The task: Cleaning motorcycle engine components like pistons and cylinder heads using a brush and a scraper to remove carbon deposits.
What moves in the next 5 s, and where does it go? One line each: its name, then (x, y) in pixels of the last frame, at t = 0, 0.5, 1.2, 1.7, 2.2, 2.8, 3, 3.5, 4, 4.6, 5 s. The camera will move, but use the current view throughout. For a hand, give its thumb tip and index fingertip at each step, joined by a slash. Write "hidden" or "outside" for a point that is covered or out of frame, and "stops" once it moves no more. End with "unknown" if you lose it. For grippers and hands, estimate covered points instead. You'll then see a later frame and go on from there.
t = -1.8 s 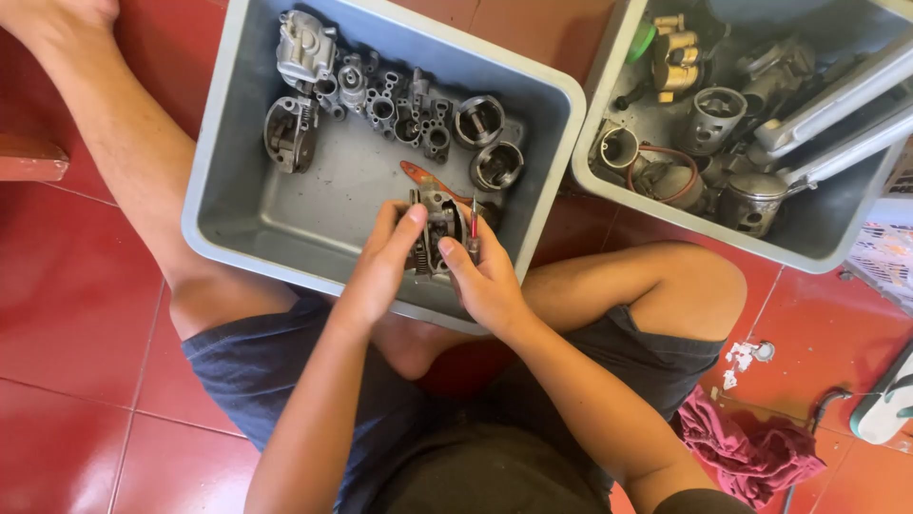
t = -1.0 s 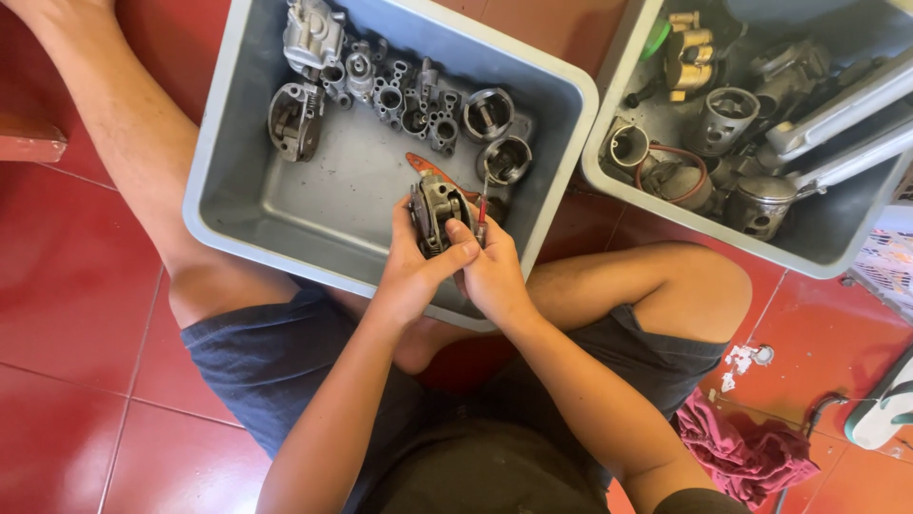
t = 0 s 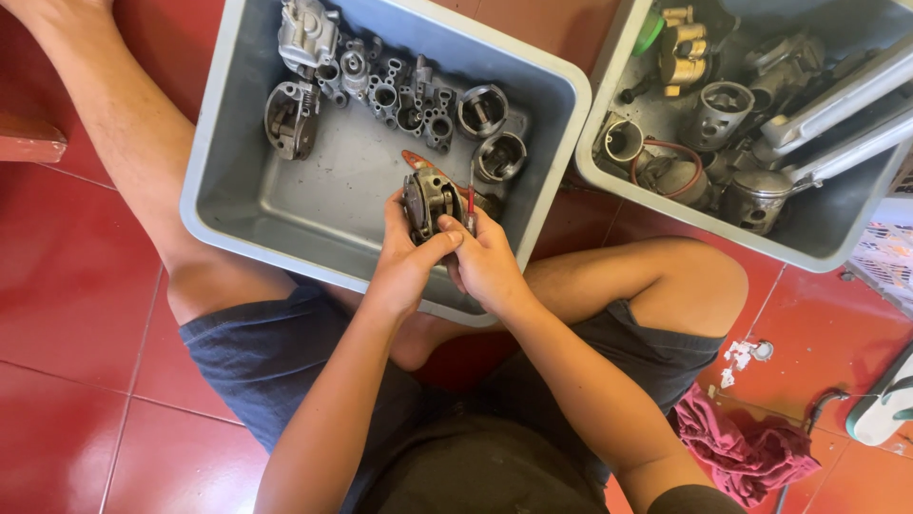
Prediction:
metal engine part with spring and round plate: (432, 207) (431, 209) (432, 232) (427, 244) (434, 231) (462, 277) (460, 264) (438, 274) (447, 258) (396, 238) (393, 198)
small red and clear screwdriver: (471, 214) (471, 217) (478, 236) (467, 245) (479, 232) (483, 228) (477, 227) (458, 226) (456, 216) (480, 233) (473, 201)
left hand: (450, 231)/(414, 188) (449, 231)/(419, 191) (435, 226)/(411, 213) (406, 184)/(420, 245) (407, 203)/(410, 201) (476, 310)/(472, 209) (397, 255)/(458, 224) (374, 243)/(440, 220) (385, 245)/(434, 231) (331, 245)/(372, 223) (327, 205)/(361, 185)
right hand: (447, 216)/(443, 224) (446, 218)/(439, 221) (448, 257)/(443, 217) (417, 279)/(434, 207) (451, 252)/(447, 214) (490, 270)/(458, 256) (475, 238)/(476, 281) (453, 252)/(430, 272) (476, 229)/(459, 274) (483, 209)/(468, 208) (474, 223)/(464, 186)

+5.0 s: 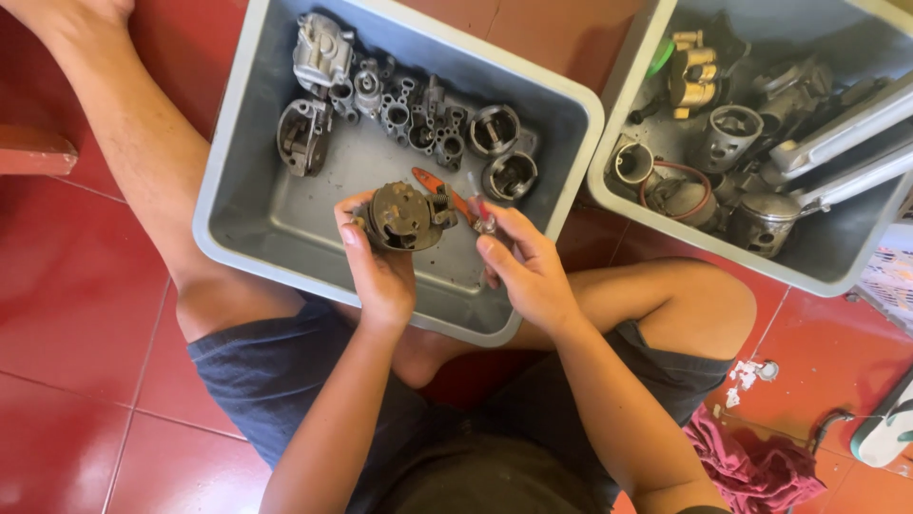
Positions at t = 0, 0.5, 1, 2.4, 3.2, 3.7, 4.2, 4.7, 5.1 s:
metal engine part with spring and round plate: (405, 217) (413, 216) (424, 224) (425, 225) (394, 233) (418, 234) (439, 245) (445, 236) (438, 237)
small red and clear screwdriver: (484, 218) (499, 249) (526, 234) (534, 231) (484, 233) (473, 231) (467, 233) (483, 231) (477, 238)
left hand: (340, 224)/(374, 203) (353, 193)/(390, 192) (391, 196)/(413, 212) (372, 188)/(419, 199) (354, 171)/(414, 178) (376, 182)/(406, 176) (413, 208)/(447, 192) (409, 209)/(434, 175) (397, 196)/(426, 174)
right hand: (484, 241)/(474, 204) (460, 286)/(480, 223) (533, 234)/(529, 224) (533, 212)/(526, 214) (454, 240)/(449, 204) (464, 231)/(453, 222) (451, 238)/(438, 243) (462, 225)/(466, 251) (453, 239)/(436, 245)

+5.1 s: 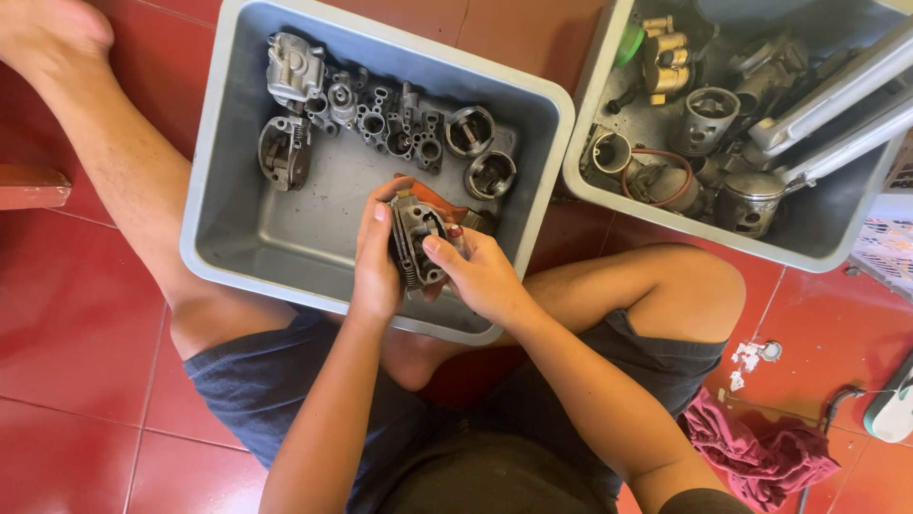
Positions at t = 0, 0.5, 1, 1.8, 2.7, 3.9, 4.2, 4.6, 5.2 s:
metal engine part with spring and round plate: (419, 241) (426, 241) (422, 230) (426, 230) (406, 250) (402, 228) (405, 227) (406, 228) (423, 241)
small red and clear screwdriver: (458, 240) (460, 241) (459, 241) (466, 238) (514, 242) (480, 244) (478, 245) (479, 242) (489, 239)
left hand: (375, 204)/(404, 181) (409, 221)/(408, 193) (452, 251)/(409, 179) (450, 252)/(416, 185) (360, 213)/(420, 205) (355, 197)/(387, 176) (376, 203)/(390, 176) (377, 204)/(392, 170) (404, 208)/(415, 194)
right hand: (433, 242)/(419, 250) (428, 236)/(430, 264) (423, 244)/(437, 265) (430, 241)/(431, 253) (531, 227)/(506, 234) (473, 242)/(472, 239) (468, 243)/(467, 240) (471, 243)/(470, 238) (463, 243)/(469, 228)

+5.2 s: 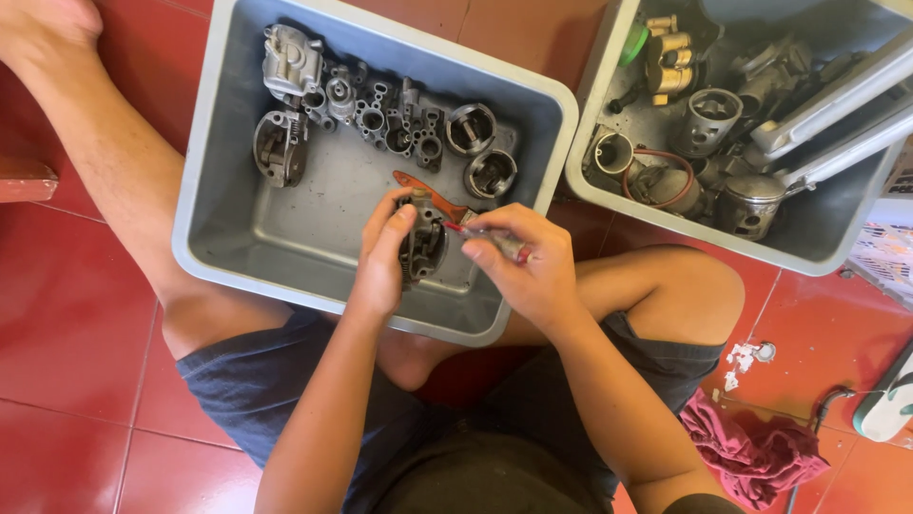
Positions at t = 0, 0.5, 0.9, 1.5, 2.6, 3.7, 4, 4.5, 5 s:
metal engine part with spring and round plate: (421, 240) (395, 225) (397, 236) (416, 224) (411, 236) (408, 233) (411, 240) (415, 218) (417, 213)
small red and clear screwdriver: (489, 240) (485, 240) (472, 228) (461, 244) (461, 248) (455, 252) (456, 238) (466, 245) (463, 234)
left hand: (402, 207)/(412, 193) (357, 194)/(398, 195) (350, 204)/(380, 187) (389, 199)/(393, 196) (377, 206)/(385, 206) (376, 199)/(384, 185) (386, 212)/(386, 183) (437, 247)/(405, 191) (427, 232)/(387, 191)
right hand: (463, 244)/(469, 228) (465, 247)/(464, 237) (444, 229)/(440, 224) (414, 266)/(422, 210) (423, 270)/(424, 208) (418, 270)/(421, 212) (431, 242)/(420, 221) (434, 226)/(422, 224) (425, 229)/(427, 237)

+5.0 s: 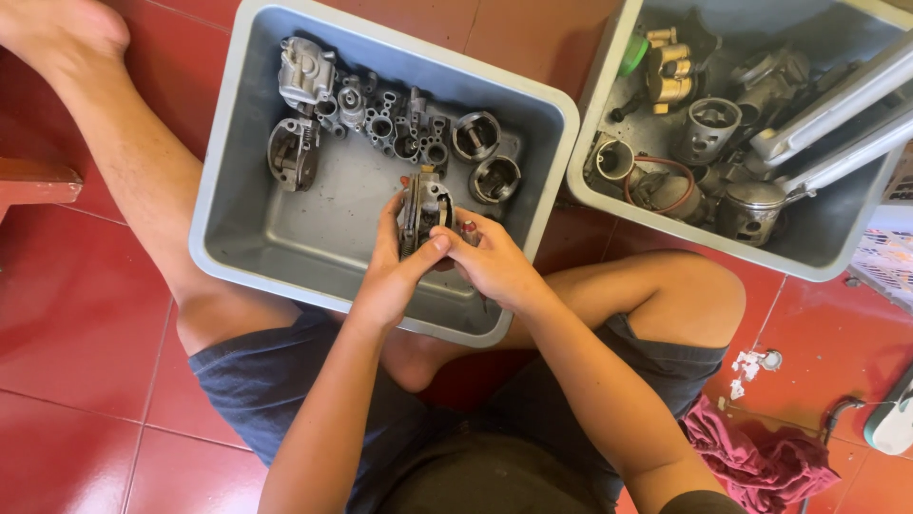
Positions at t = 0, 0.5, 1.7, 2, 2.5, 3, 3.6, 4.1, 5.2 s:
metal engine part with spring and round plate: (427, 216) (435, 214) (410, 211) (400, 195) (339, 173) (328, 159) (333, 163) (347, 175) (347, 175)
small red and clear screwdriver: (471, 236) (464, 238) (478, 232) (462, 273) (407, 257) hidden hidden hidden (469, 224)
left hand: (436, 234)/(398, 194) (440, 230)/(418, 194) (444, 228)/(392, 188) (399, 222)/(389, 184) (336, 203)/(296, 186) (329, 206)/(290, 193) (316, 204)/(279, 186) (393, 209)/(395, 208) (694, 162)/(706, 165)
right hand: (433, 230)/(435, 238) (438, 232)/(438, 236) (455, 244)/(446, 196) (429, 215)/(418, 181) (342, 190)/(360, 169) (335, 175)/(353, 151) (339, 176)/(355, 153) (434, 209)/(423, 182) (696, 198)/(700, 173)

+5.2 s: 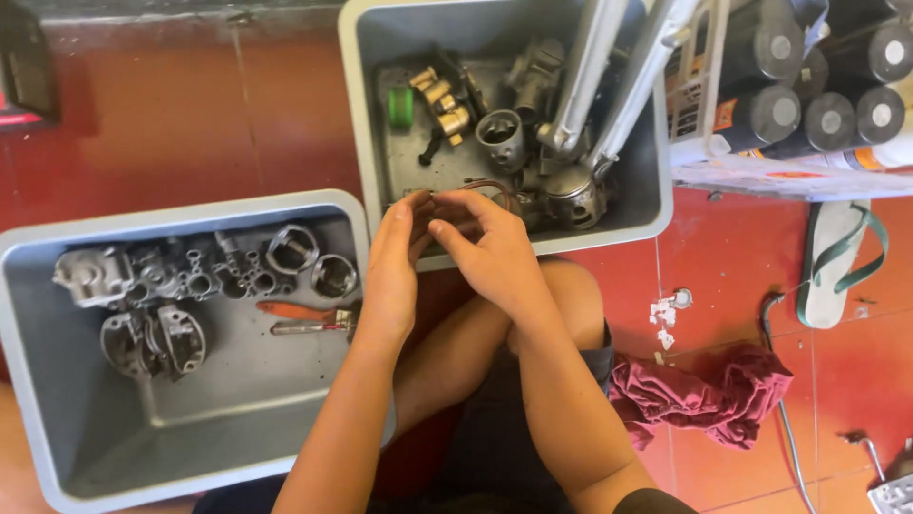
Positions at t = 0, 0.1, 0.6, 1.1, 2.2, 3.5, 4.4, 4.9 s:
orange-handled brush: (305, 313) (305, 313) (305, 313) (305, 313) (305, 313) (305, 342) (333, 386) (314, 462)
grey piston with holes in skirt: (502, 140) (502, 140) (502, 140) (506, 156) (286, 360) (279, 407) (268, 395) (281, 403)
left hand: (401, 205)/(428, 193) (422, 179)/(446, 173) (454, 131)/(480, 137) (442, 134)/(469, 134) (174, 392)/(207, 395) (156, 429)/(220, 398) (171, 417)/(207, 399) (191, 420)/(216, 406)
right hand: (436, 223)/(431, 199) (456, 207)/(455, 185) (505, 170)/(509, 117) (500, 169)/(505, 152) (251, 372)/(233, 373) (320, 385)/(321, 375) (248, 464)/(243, 437) outside

